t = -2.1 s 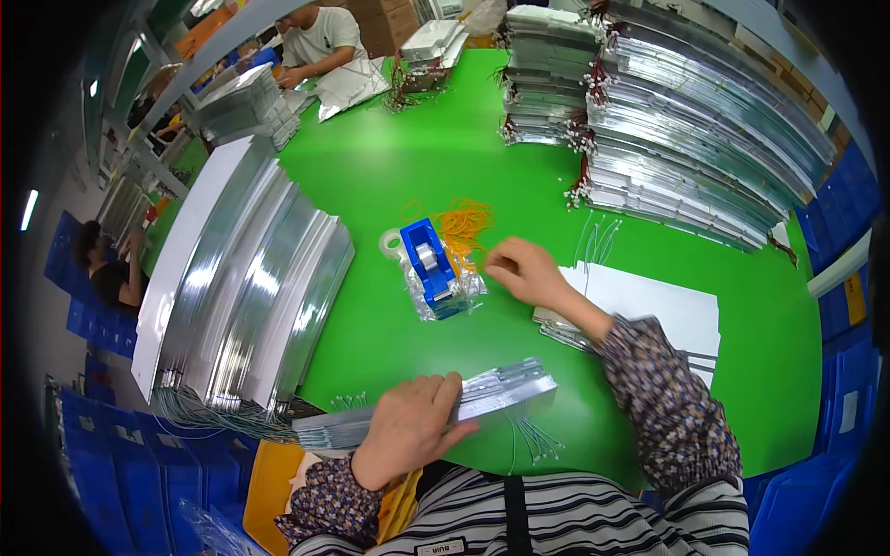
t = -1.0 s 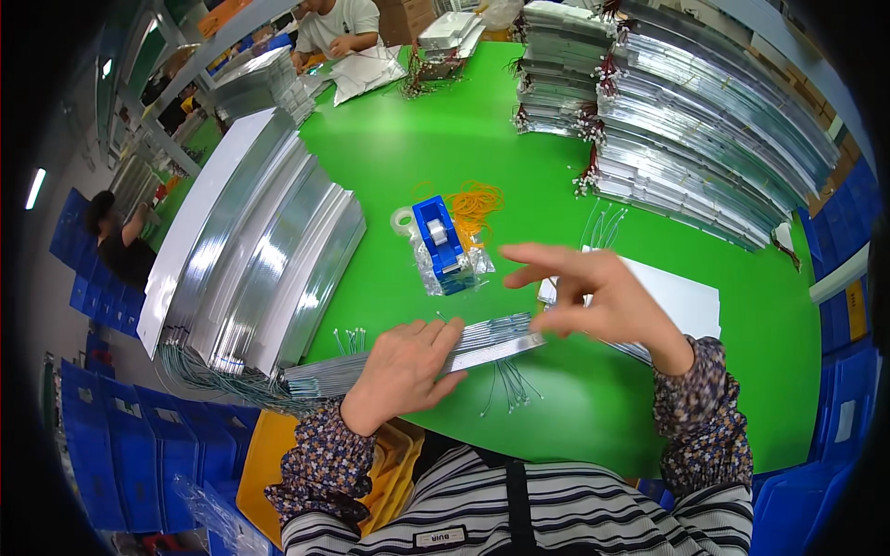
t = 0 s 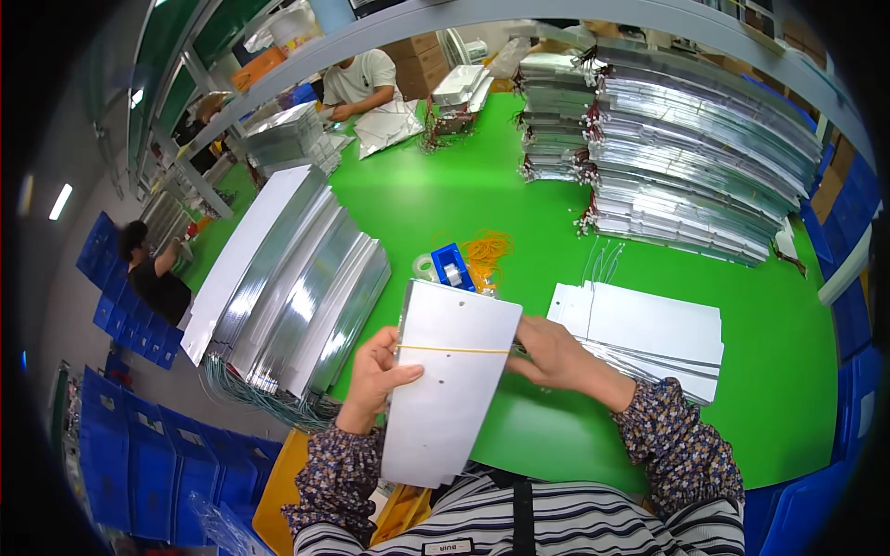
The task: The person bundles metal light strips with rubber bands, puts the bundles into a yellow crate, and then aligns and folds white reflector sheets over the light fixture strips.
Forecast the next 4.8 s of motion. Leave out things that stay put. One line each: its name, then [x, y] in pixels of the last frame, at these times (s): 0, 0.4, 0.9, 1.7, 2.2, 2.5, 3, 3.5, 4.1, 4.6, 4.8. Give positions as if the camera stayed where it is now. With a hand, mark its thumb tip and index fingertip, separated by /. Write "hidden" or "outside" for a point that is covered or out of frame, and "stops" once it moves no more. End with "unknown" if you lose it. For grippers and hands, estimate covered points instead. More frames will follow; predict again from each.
bundle of white light panels with silver edges: [445, 382] [452, 377] [445, 348] [440, 401] [437, 384] [433, 369] [438, 367] [413, 370] [443, 395] [405, 426] [394, 438]
yellow rubber band: [452, 350] [455, 341] [434, 299] [356, 388] [365, 383] [360, 372] [364, 372] [355, 375] [398, 447] [437, 501] [436, 499]
yellow rubber band: hidden hidden hidden hidden [485, 253] [519, 261] [566, 285] [529, 317] [478, 359] [396, 408] [378, 420]
left hand: [420, 366]/[416, 333] [420, 356]/[426, 320] [406, 318]/[406, 292] [443, 411]/[453, 389] [451, 396]/[456, 370] [451, 390]/[452, 357] [453, 391]/[454, 354] [465, 389]/[482, 331] [443, 407]/[420, 367] [387, 446]/[391, 401] [376, 462]/[376, 424]
right hand: [500, 367]/[493, 317] [514, 359]/[506, 348] [487, 375]/[502, 324] [480, 290]/[479, 294] [488, 249]/[488, 249] [515, 247]/[518, 250] [562, 276]/[549, 252] [498, 388]/[465, 301] [523, 378]/[501, 296] [446, 410]/[433, 372] [408, 426]/[386, 385]

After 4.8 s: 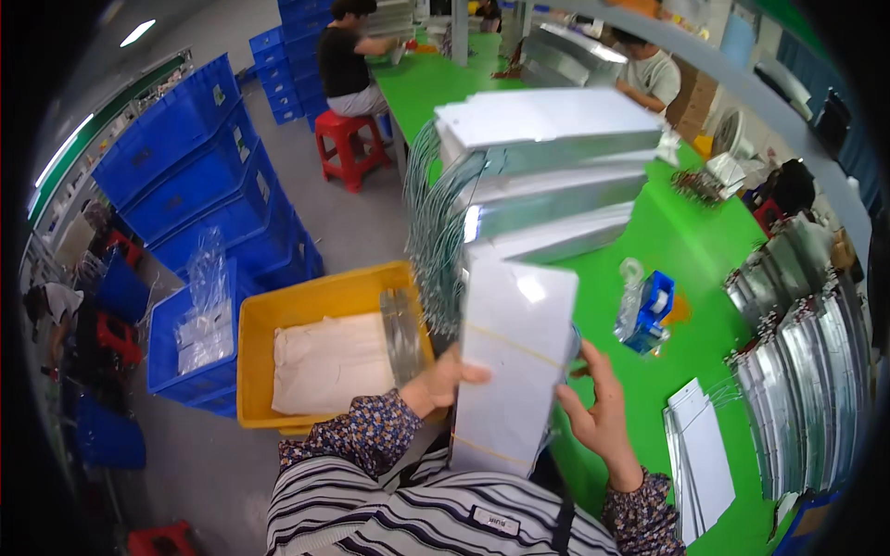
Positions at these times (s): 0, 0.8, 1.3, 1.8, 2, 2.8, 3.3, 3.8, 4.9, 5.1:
bundle of white light panels with silver edges: [512, 373] [354, 343] [387, 352] [378, 347] [384, 346] [383, 343] [382, 342] [397, 338] stops
left hand: [481, 378]/[502, 344] [354, 324]/[344, 320] [388, 334]/[372, 341] [395, 374]/[372, 370] [399, 377]/[380, 383] [406, 381]/[391, 390] [406, 381]/[391, 389] [410, 382]/[402, 381] outside/[624, 555] [614, 373]/[633, 362]
right hand: [565, 383]/[587, 337] [553, 388]/[569, 355] [549, 387]/[565, 358] [545, 389]/[556, 365] stops

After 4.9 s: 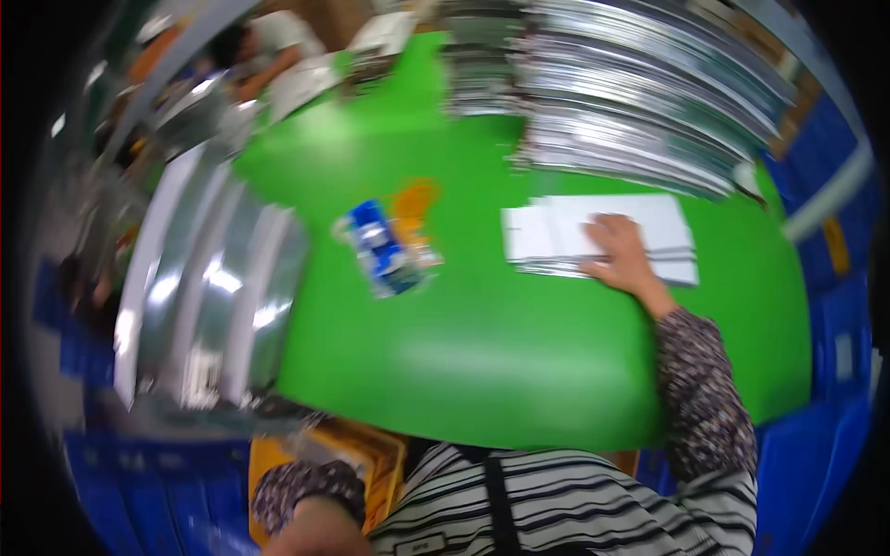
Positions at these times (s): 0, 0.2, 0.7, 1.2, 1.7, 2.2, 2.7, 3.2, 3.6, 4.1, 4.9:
stack of white light panels with green wires: hidden hidden [148, 286] [144, 290] [126, 268] [250, 260] [477, 383] [423, 365] stops
left hand: outside [338, 415]/[325, 405] [172, 376]/[141, 384] [151, 371]/[149, 374] [116, 384]/[110, 377] [233, 424]/[193, 415] [391, 451]/[353, 443] [394, 469]/[360, 457] [367, 501]/[357, 504] [360, 502]/[355, 510] [359, 496]/[356, 506]
right hand: [582, 270]/[589, 228] [528, 306]/[526, 266] [412, 370]/[398, 356] [189, 303]/[132, 266] [178, 207]/[145, 203] [400, 301]/[383, 265] [545, 360]/[547, 325] [548, 339]/[536, 298] [389, 425]/[356, 405] [355, 404]/[327, 386] [358, 400]/[331, 380]

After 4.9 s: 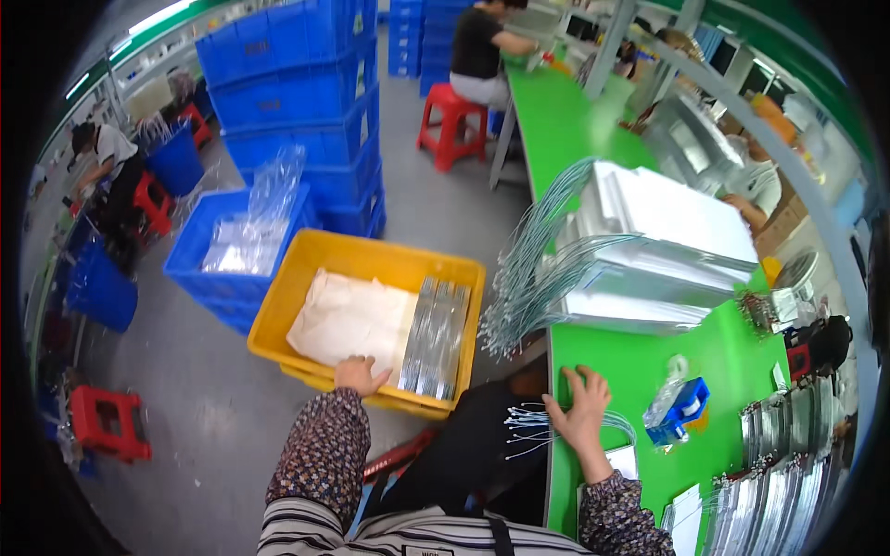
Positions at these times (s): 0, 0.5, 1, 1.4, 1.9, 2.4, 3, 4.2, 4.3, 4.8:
single white light panel: [314, 462] [314, 462] [314, 462] [314, 462] [314, 462] [314, 462] [314, 462] [248, 381] [222, 352] [401, 384]
left hand: [388, 373]/[370, 365] [383, 357]/[366, 348] [299, 348]/[288, 343] [315, 500]/[313, 506] [372, 501]/[374, 506] [322, 512]/[321, 514] [338, 514]/[338, 516] [228, 382]/[233, 384] [206, 364]/[210, 362] [368, 526]/[386, 526]
right hand: [549, 399]/[567, 372] [548, 383]/[565, 358] [564, 387]/[580, 361] [471, 375]/[467, 346] [314, 384]/[290, 343] [332, 350]/[323, 330] [335, 352]/[321, 326] [445, 429]/[448, 399] [453, 435]/[453, 406] [434, 473]/[435, 404]

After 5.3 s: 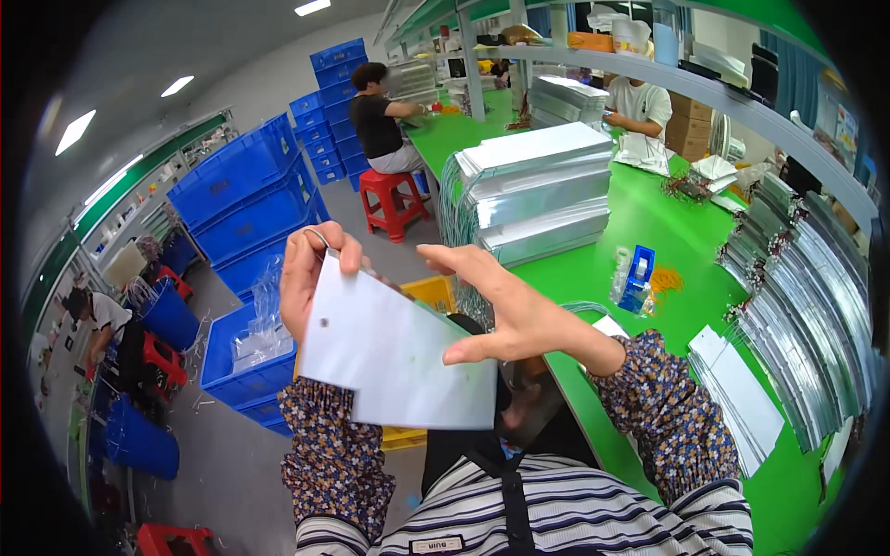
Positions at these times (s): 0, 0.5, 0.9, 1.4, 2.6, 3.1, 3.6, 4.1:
stack of white light panels with green wires: [612, 334] [612, 334] [612, 334] [635, 390] [632, 385] [626, 381] [617, 381] [623, 388]
single white light panel: [396, 354] [558, 241] [651, 398] [618, 410] [645, 403] [639, 406] [610, 408] [609, 404]
left hand: [300, 238]/[325, 247] [379, 237]/[392, 227] [515, 316]/[522, 314] [587, 355]/[590, 331] [605, 364]/[608, 340] [603, 371]/[607, 350] [591, 362]/[595, 340] [482, 390]/[481, 393]
right hand: [445, 365]/[424, 259] [600, 238]/[598, 206] [666, 364]/[669, 362] [647, 380]/[653, 377] [661, 378]/[663, 373] [638, 351]/[644, 339] [619, 363]/[628, 355] [616, 360]/[625, 352]

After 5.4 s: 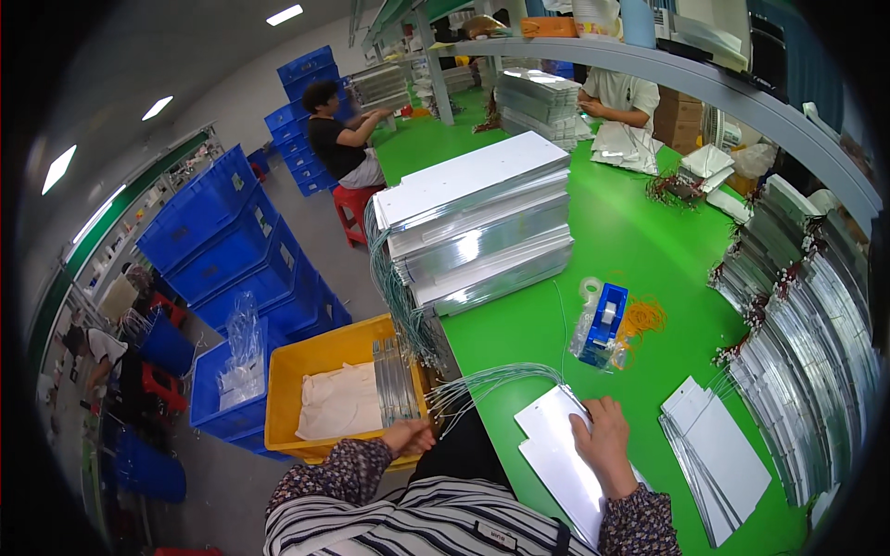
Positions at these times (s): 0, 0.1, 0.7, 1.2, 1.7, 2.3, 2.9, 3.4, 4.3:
stack of white light panels with green wires: [573, 463] [569, 465] [577, 460] [569, 457] [574, 457] [576, 457] [584, 463] [580, 485] [598, 492]
single white light panel: [573, 460] [569, 462] [577, 457] [569, 454] [574, 454] [576, 454] [585, 460] [580, 482] [600, 490]
left hand: [425, 421]/[429, 439] [428, 432]/[430, 444] [459, 436]/[484, 437] [541, 435]/[555, 417] [541, 427]/[556, 403] [527, 417]/[546, 396] [545, 422]/[559, 389] [557, 452]/[572, 414] [542, 442]/[561, 428]
right hand: [575, 421]/[584, 406] [574, 419]/[582, 405] [575, 431]/[594, 412] [572, 437]/[593, 413] [565, 435]/[589, 410] [558, 437]/[580, 418] [574, 431]/[591, 410] [578, 444]/[590, 433] [589, 440]/[601, 433]

